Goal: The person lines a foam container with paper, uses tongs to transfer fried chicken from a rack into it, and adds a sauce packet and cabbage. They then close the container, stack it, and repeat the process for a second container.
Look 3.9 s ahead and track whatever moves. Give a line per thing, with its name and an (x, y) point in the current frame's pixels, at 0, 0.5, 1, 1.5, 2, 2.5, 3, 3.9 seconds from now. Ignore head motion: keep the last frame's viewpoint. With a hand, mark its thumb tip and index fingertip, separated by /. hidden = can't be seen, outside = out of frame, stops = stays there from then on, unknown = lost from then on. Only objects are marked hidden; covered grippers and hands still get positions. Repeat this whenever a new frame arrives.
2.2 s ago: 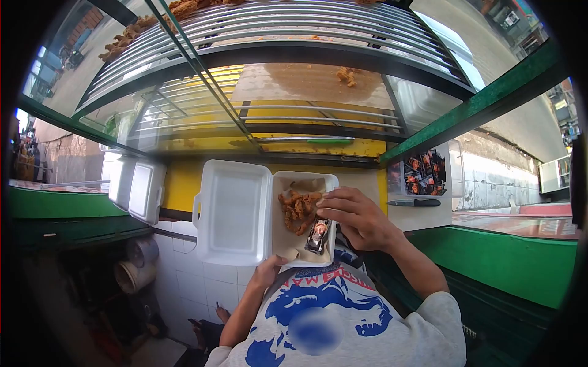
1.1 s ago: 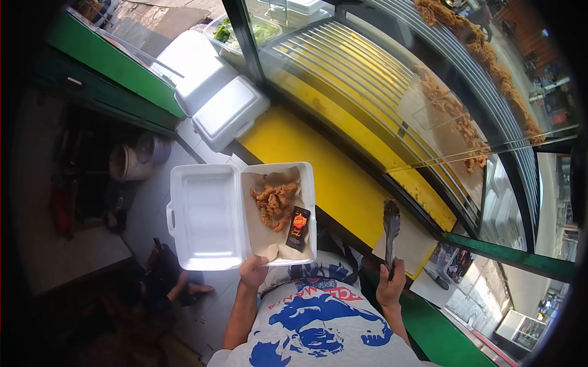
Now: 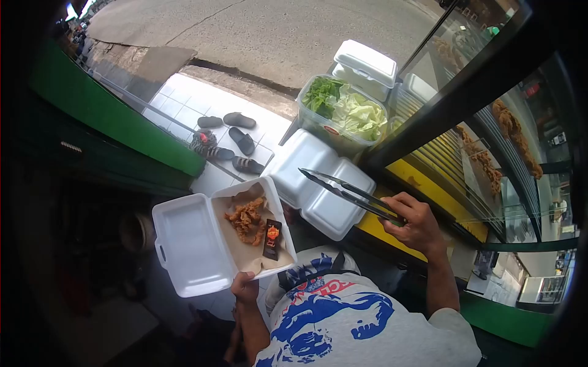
white foam clamshell container: (223, 236) (228, 165) (229, 134) (249, 135) (264, 134) (261, 123) (262, 130) (251, 134)
metal tongs with green handle: (354, 195) (381, 119) (375, 77) (379, 78) (394, 61) (343, 63) (339, 44) (390, 77)
pale green cabbage pieces: hidden hidden hidden (352, 99) (359, 77) (285, 95) (285, 83) (271, 169)
black and red sauce packet: (272, 239) (270, 188) (265, 164) (278, 168) (296, 166) (312, 142) (312, 146) (299, 149)
left hand: (253, 268)/(248, 273) (233, 207)/(231, 203) (225, 175)/(222, 175) (237, 176)/(233, 171) (252, 171)/(255, 177) (267, 160)/(278, 153) (268, 167)/(275, 161) (256, 177)/(267, 167)
right hand: (386, 222)/(385, 200) (432, 173)/(429, 138) (402, 92)/(401, 89) (404, 100)/(406, 100) (423, 96)/(424, 87) (387, 118)/(382, 104) (388, 97)/(385, 85) (413, 114)/(417, 102)

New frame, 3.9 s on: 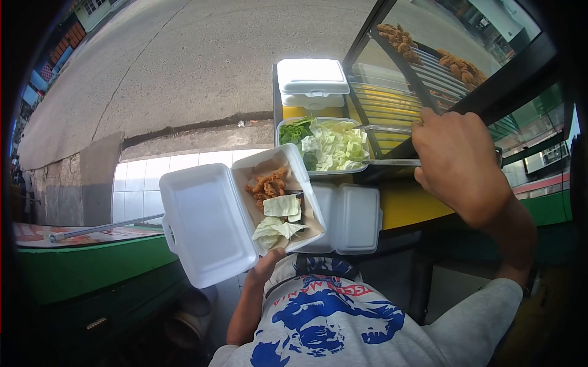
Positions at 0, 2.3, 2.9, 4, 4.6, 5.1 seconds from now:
white foam clamshell container: (243, 213) (252, 215) (312, 231) (401, 211) (406, 211) (400, 211)
metal tongs with green handle: (402, 146) (348, 230) (429, 269) (487, 215) (472, 163) (501, 166)
pale green cabbage pieces: (279, 221) (286, 251) hidden hidden hidden hidden
pale green cabbage leaf: (347, 147) (285, 234) (337, 253) (412, 221) (409, 222) (407, 223)
black and red sauce packet: (296, 195) (308, 208) (365, 241) hidden hidden hidden
left hand: (281, 253)/(279, 231) (280, 262)/(284, 237) (329, 281)/(335, 261) (415, 238)/(407, 229) (414, 242)/(398, 227) (414, 242)/(396, 231)
right hand: (429, 165)/(428, 142) (387, 254)/(385, 231) (417, 295)/(418, 284) (472, 236)/(470, 232) (451, 166)/(453, 154) (451, 174)/(457, 163)

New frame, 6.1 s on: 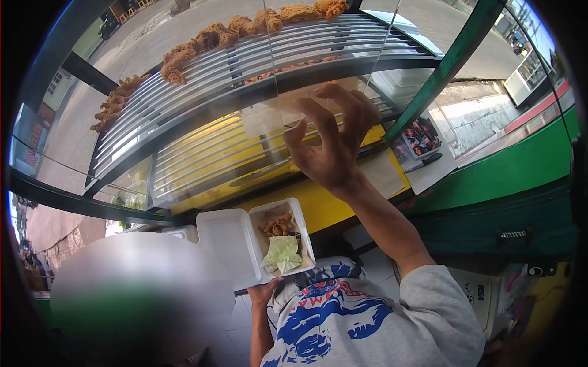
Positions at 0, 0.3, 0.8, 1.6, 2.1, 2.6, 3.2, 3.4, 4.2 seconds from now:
white foam clamshell container: (256, 243) (257, 243) (261, 244) (282, 235) (301, 238) (248, 293) (182, 328) (153, 318) (87, 246)
sliding glass door: (289, 101) (345, 96) (363, 89) (305, 100) (305, 100) (305, 100) hidden hidden hidden
left hand: (283, 277)/(263, 266) (284, 276)/(261, 265) (271, 273)/(264, 266) (285, 252)/(249, 226) (310, 260)/(272, 226) (253, 310)/(221, 308) (189, 350)/(182, 341) (160, 340)/(157, 329) (87, 261)/(90, 250)
right hand: (300, 125)/(295, 106) (364, 106)/(368, 83) (405, 97)/(420, 76) (314, 222)/(306, 224) (306, 222)/(306, 203) (239, 283)/(241, 261) (171, 321)/(175, 299) (144, 312)/(146, 288) (99, 152)/(122, 147)

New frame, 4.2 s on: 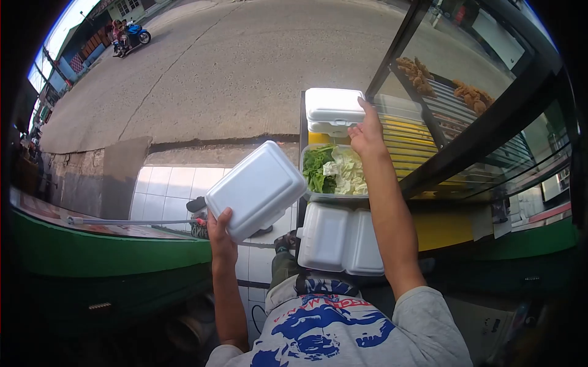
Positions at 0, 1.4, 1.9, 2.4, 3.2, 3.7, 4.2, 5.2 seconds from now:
white foam clamshell container: (257, 191) (294, 106) (328, 114) (334, 117) (341, 111) stops
white foam clamshell container: (345, 239) (345, 239) (345, 239) (345, 239) (345, 239) (347, 240) (348, 244) (359, 245)
white foam clamshell container: (334, 105) (335, 85) (339, 91) (344, 89) stops
left hand: (228, 211)/(224, 196) (280, 101)/(283, 102) (310, 94)/(314, 97) (312, 95)/(318, 101) (271, 150)/(274, 146) (303, 248)/(297, 233) (312, 267)/(297, 248) (322, 274)/(302, 252)
right hand: (360, 98)/(360, 110) (365, 89)/(362, 94) (373, 88)/(369, 97) (371, 85)/(370, 98) (319, 242)/(327, 216) (330, 273)/(320, 243) (331, 279)/(325, 253) (360, 266)/(364, 242)

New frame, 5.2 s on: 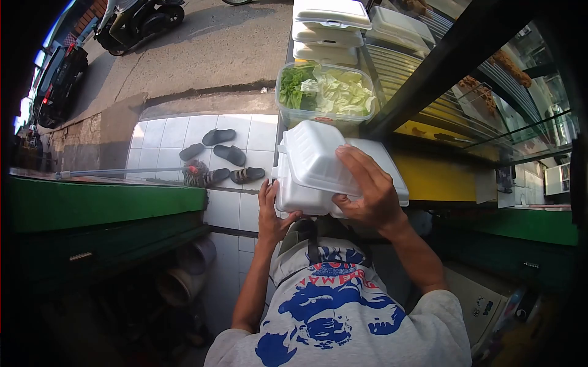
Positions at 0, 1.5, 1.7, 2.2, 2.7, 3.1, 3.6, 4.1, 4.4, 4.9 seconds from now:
white foam clamshell container: (338, 165) (478, 190) (471, 185) stops
brown paper sheet: (486, 183) (486, 183) (486, 183) (486, 183) (486, 183) (486, 183) (486, 183) (483, 191) (496, 194) (493, 197)
sliding glass door: hidden (506, 125) (506, 125) (516, 123) (500, 109) (499, 110) (511, 121) stops
left hand: (301, 212)/(278, 182) (439, 190)/(435, 169) (429, 185)/(422, 165) (423, 177)/(416, 162) (422, 178)/(420, 165) (427, 176)/(418, 158) (430, 172)/(419, 158) (447, 178)/(439, 165) (467, 182)/(461, 171) (492, 194)/(485, 184)
right hand: (339, 191)/(342, 155) (491, 206)/(492, 203) (530, 181)/(529, 174) (544, 158)/(542, 148) (520, 158)/(526, 136) (513, 158)/(522, 136) (478, 206)/(485, 189) (478, 210)/(481, 198) (500, 207)/(502, 200) (507, 189)/(504, 188)

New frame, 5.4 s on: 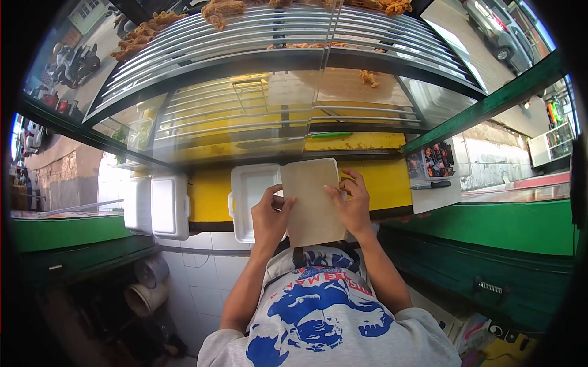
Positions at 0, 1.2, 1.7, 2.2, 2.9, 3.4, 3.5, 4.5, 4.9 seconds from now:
metal tongs with green handle: (307, 137) (307, 137) (307, 137) (307, 137) (313, 135) (394, 189) (401, 186) (377, 76) (387, 95)
white foam clamshell container: (278, 202) (278, 202) (286, 198) (274, 219) (256, 232) (246, 213) (244, 210) (244, 207) (262, 202)
brown paper sheet: (312, 202) (314, 192) (313, 193) (303, 217) (289, 221) (278, 204) (276, 203) (278, 203) (293, 199)
left hand: (294, 200)/(285, 188) (319, 219)/(313, 186) (311, 229)/(311, 203) (291, 245)/(287, 240) (284, 252)/(272, 239) (269, 235)/(260, 224) (267, 234)/(259, 223) (264, 238)/(260, 225) (279, 237)/(282, 226)
right hand: (330, 186)/(341, 186) (334, 210)/(329, 179) (330, 212)/(327, 177) (324, 228)/(320, 190) (316, 139)/(319, 108) (418, 215)/(420, 194) (425, 218)/(427, 195) (384, 82)/(388, 70) (401, 117)/(408, 104)

